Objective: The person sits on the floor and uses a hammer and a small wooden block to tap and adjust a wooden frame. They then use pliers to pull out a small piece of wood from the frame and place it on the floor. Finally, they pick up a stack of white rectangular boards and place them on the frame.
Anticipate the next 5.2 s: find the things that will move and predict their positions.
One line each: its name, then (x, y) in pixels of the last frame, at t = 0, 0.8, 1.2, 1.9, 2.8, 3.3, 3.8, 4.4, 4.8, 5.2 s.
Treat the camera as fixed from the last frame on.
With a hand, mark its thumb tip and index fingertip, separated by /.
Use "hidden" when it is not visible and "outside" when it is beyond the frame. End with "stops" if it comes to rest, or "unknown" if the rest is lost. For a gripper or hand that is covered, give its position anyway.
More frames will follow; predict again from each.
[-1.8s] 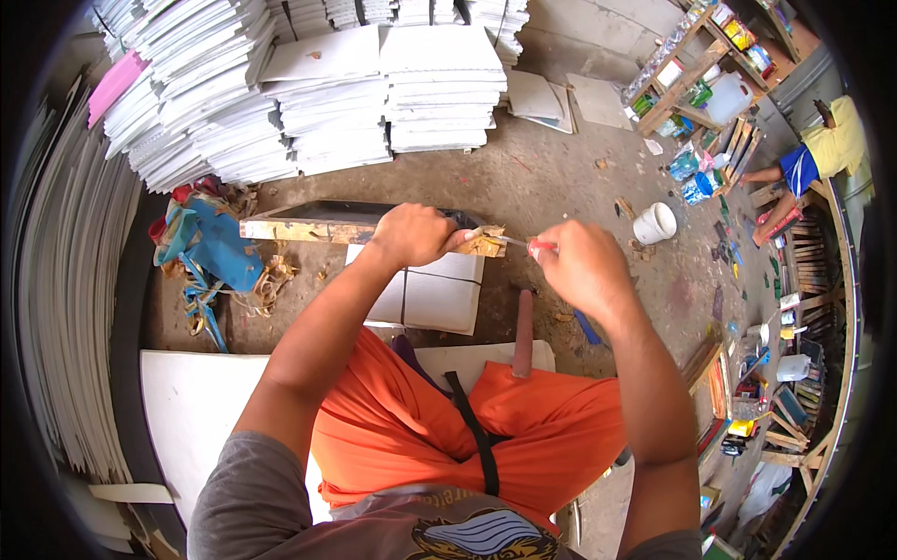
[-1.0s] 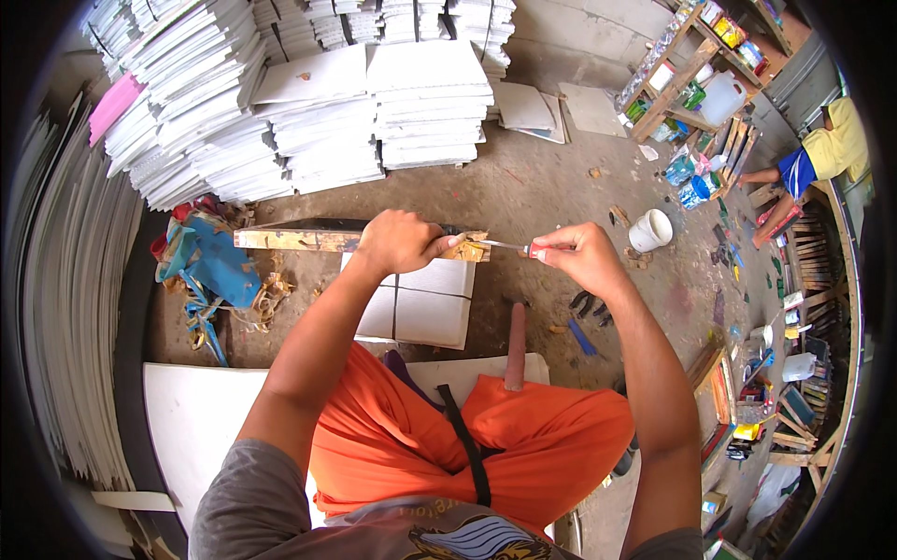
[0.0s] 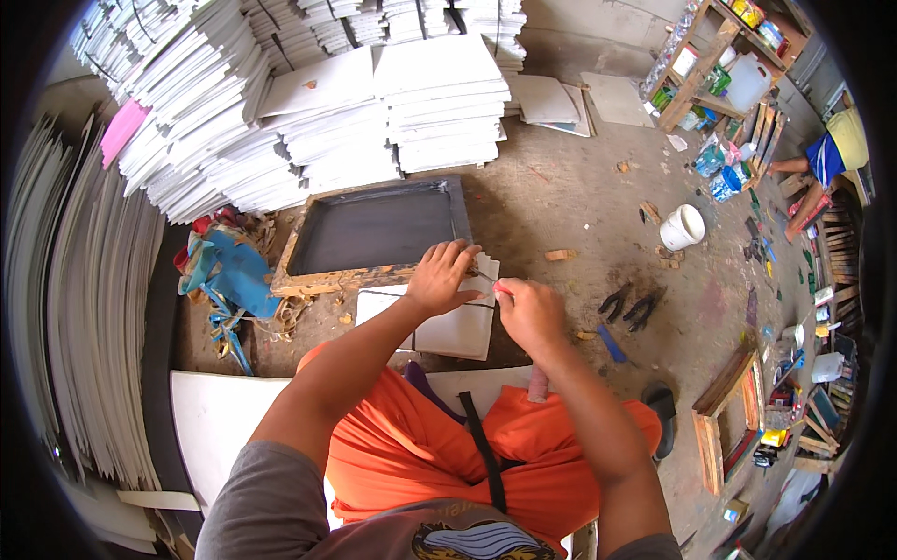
wooden screen frame with dark mesh: (376, 235) (378, 250) (393, 230) (405, 215) (409, 212) (411, 215) stops
screwdriver with flag-pattern handle: (498, 286) (539, 277) (576, 226) (584, 170) (587, 167) (588, 171) (588, 168) (590, 173) stops
hammer with reddish handle: (538, 381) (538, 381) (538, 381) (538, 381) (735, 224) (754, 219) (761, 204) (759, 199) (768, 203) (757, 211)
left hand: (479, 293)/(476, 246) (472, 281)/(450, 257) (514, 266)/(479, 234) (554, 197)/(549, 189) (556, 196)/(555, 187) (557, 201)/(555, 191) stops
right hand: (501, 292)/(502, 287) (545, 283)/(544, 281) (591, 216)/(589, 215) (637, 154)/(621, 178) (673, 228)/(692, 190) (683, 219)/(703, 172) (688, 204)/(707, 161) (688, 212)/(705, 161) (696, 204)/(713, 155) (691, 211)/(711, 163)

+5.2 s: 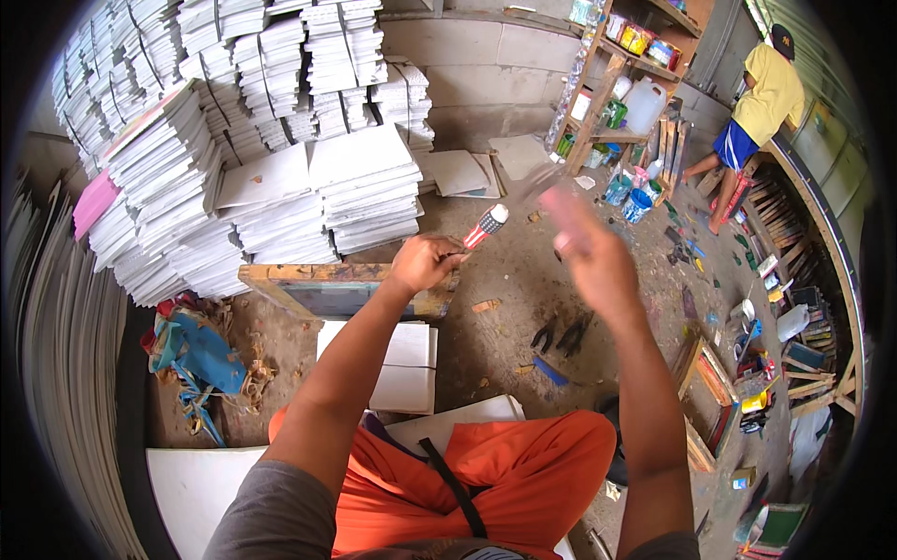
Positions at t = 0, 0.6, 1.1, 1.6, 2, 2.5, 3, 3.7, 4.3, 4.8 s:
screwdriver with flag-pattern handle: (482, 230) (482, 228) (483, 228) (481, 226) (483, 228) (485, 252) (485, 252) (484, 277) (472, 252) (477, 238)
hammer with reddish handle: (563, 213) (547, 221) (579, 192) (577, 201) (560, 265) (471, 382) (490, 385) stops
left hand: (464, 259)/(461, 252) (463, 257)/(459, 252) (463, 258)/(459, 251) (462, 256)/(459, 248) (464, 259)/(459, 250) (443, 287)/(401, 278) (439, 310)/(402, 292) (449, 300)/(406, 286) (460, 292)/(436, 257) (467, 262)/(451, 266)
right hand: (563, 233)/(576, 191) (555, 235)/(564, 191) (562, 220)/(577, 179) (567, 216)/(583, 172) (553, 279)/(566, 248) (465, 388)/(475, 378) (484, 211)/(491, 214) (487, 284)/(490, 277) (479, 249)/(490, 239) (483, 332)/(501, 320)

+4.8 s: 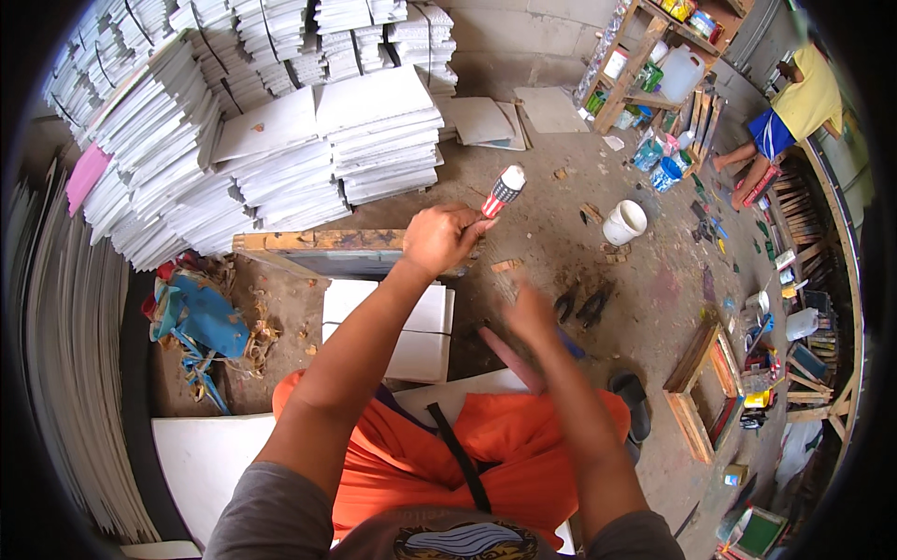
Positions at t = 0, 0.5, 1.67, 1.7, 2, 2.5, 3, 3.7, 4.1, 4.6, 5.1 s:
wooden screen frame with dark mesh: (357, 253) (351, 257) (346, 258) (349, 256) (347, 257) (349, 256) (349, 257) (349, 259) (348, 258) (347, 257) (342, 265)
screwdriver with flag-pattern handle: (499, 196) (485, 200) (485, 201) (487, 200) (483, 198) (486, 195) (489, 197) (487, 200) (483, 200) (481, 193) (478, 222)
hammer with reddish handle: (507, 357) (519, 299) (597, 176) (605, 173) (592, 175) (567, 188) (554, 201) (592, 179) (576, 193) (554, 257) (505, 337)
left hand: (488, 223)/(470, 227) (482, 228)/(464, 228) (481, 224)/(465, 229) (482, 225)/(466, 228) (482, 223)/(464, 226) (482, 223)/(468, 222) (483, 223)/(470, 222) (483, 225)/(469, 225) (482, 225)/(466, 226) (481, 239)/(469, 215) (457, 267)/(440, 224)
right hand: (498, 298)/(518, 285) (518, 314)/(530, 307) (582, 217)/(588, 146) (582, 216)/(590, 145) (573, 217)/(581, 153) (572, 214)/(577, 147) (575, 218)/(584, 153) (571, 223)/(581, 164) (577, 223)/(591, 166) (549, 278)/(567, 248) (506, 344)/(520, 331)

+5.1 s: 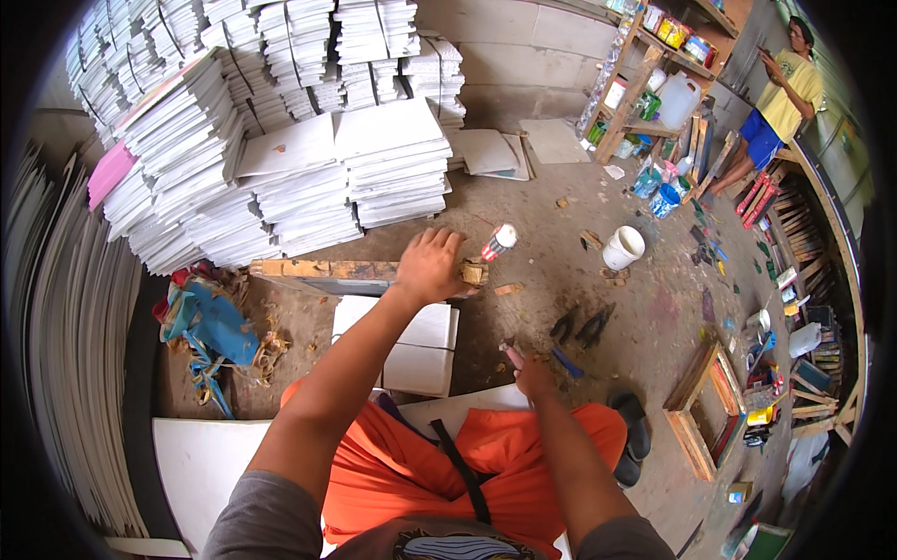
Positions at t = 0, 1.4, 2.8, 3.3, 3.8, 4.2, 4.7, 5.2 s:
wooden screen frame with dark mesh: (367, 277) (385, 282) (387, 276) stops
screwdriver with flag-pattern handle: (496, 245) (483, 343) (487, 333) (482, 334) (482, 336) (505, 318) stops
left hand: (474, 285)/(460, 245) (460, 340)/(436, 308) (451, 319)/(428, 305) stops
right hand: (516, 367)/(531, 355) (477, 343)/(481, 349) (481, 330)/(488, 342) (477, 332)/(483, 343) (474, 335)/(480, 341) (499, 321)/(512, 326) stops

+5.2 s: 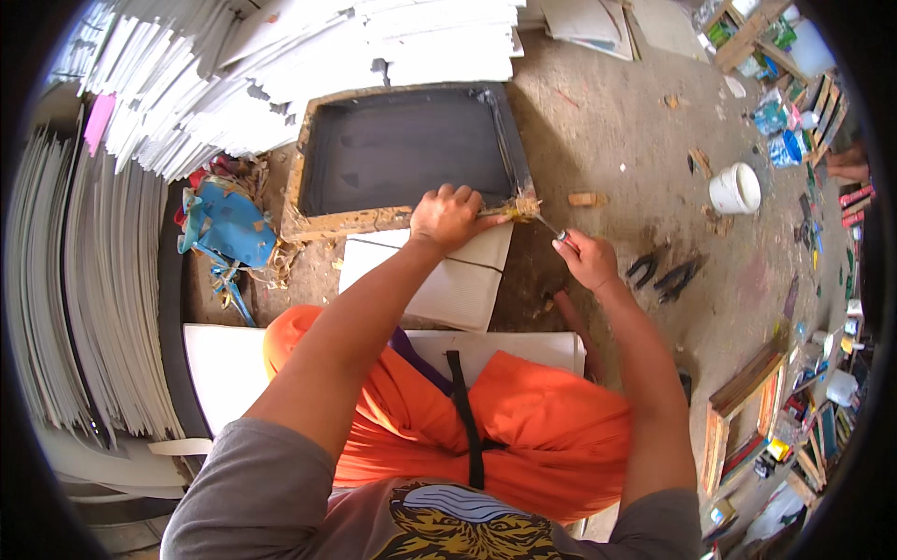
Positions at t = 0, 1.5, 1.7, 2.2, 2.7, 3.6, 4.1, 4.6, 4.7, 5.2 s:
wooden screen frame with dark mesh: (406, 158) (349, 205) (355, 198) (389, 202) (396, 220) (394, 209) (399, 209) (401, 204) (404, 203) (405, 197)
screwdriver with flag-pattern handle: (563, 238) (515, 263) (506, 274) (549, 294) (549, 322) (563, 309) (550, 307) (544, 299) (545, 299) (531, 295)
left hand: (498, 222)/(465, 212) (394, 254)/(387, 237) (396, 255)/(388, 238) (320, 231)/(296, 201) (323, 244)/(288, 218) (442, 281)/(429, 232) (495, 267)/(469, 240) (497, 269)/(472, 244) (499, 270)/(474, 245) (497, 278)/(480, 254)
right hand: (557, 242)/(570, 247) (507, 279)/(533, 269) (498, 288)/(523, 280) (532, 309)/(559, 308) (537, 328)/(559, 333) (552, 320)/(573, 321) (544, 317)/(554, 309) (537, 305)/(548, 306) (536, 301)/(546, 304) (519, 295)/(533, 296)

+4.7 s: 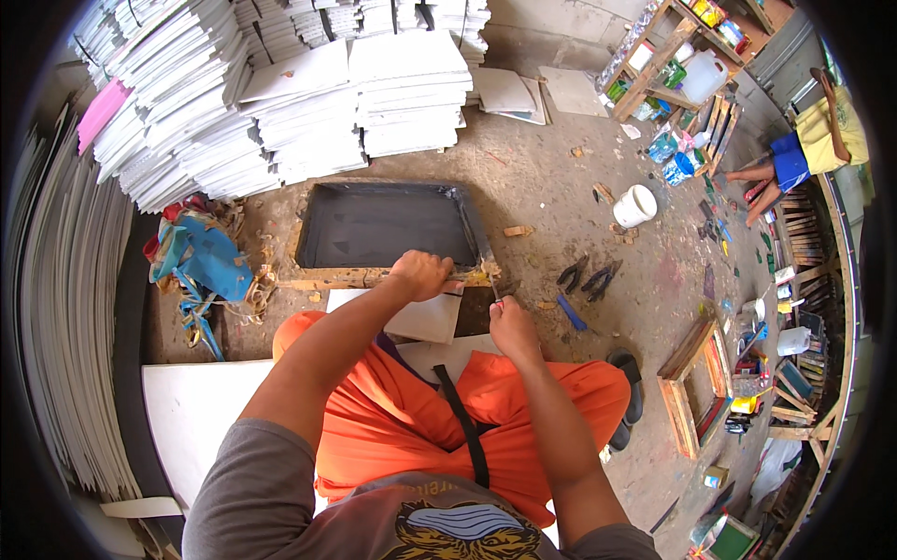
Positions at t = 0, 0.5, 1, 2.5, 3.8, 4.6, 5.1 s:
wooden screen frame with dark mesh: (387, 231) (384, 229) (384, 225) (386, 231) (348, 213) stops
screwdriver with flag-pattern handle: (499, 302) (486, 306) (480, 310) (522, 296) (500, 284) (537, 295) (537, 295)
black pincer pliers: (573, 274) (573, 274) (573, 274) (573, 274) (573, 274) (573, 274) (564, 253)
left hand: (460, 285)/(436, 271) (457, 293)/(440, 279) (456, 296)/(440, 280) (456, 290)/(436, 275) (489, 270)/(491, 284) (509, 250)/(505, 258) (497, 249)/(493, 258)
right hand: (493, 304)/(500, 308) (477, 307)/(486, 308) (468, 305)/(479, 308) (508, 299)/(519, 303) (491, 288)/(501, 282) (534, 288)/(551, 291) (541, 267)/(561, 270)

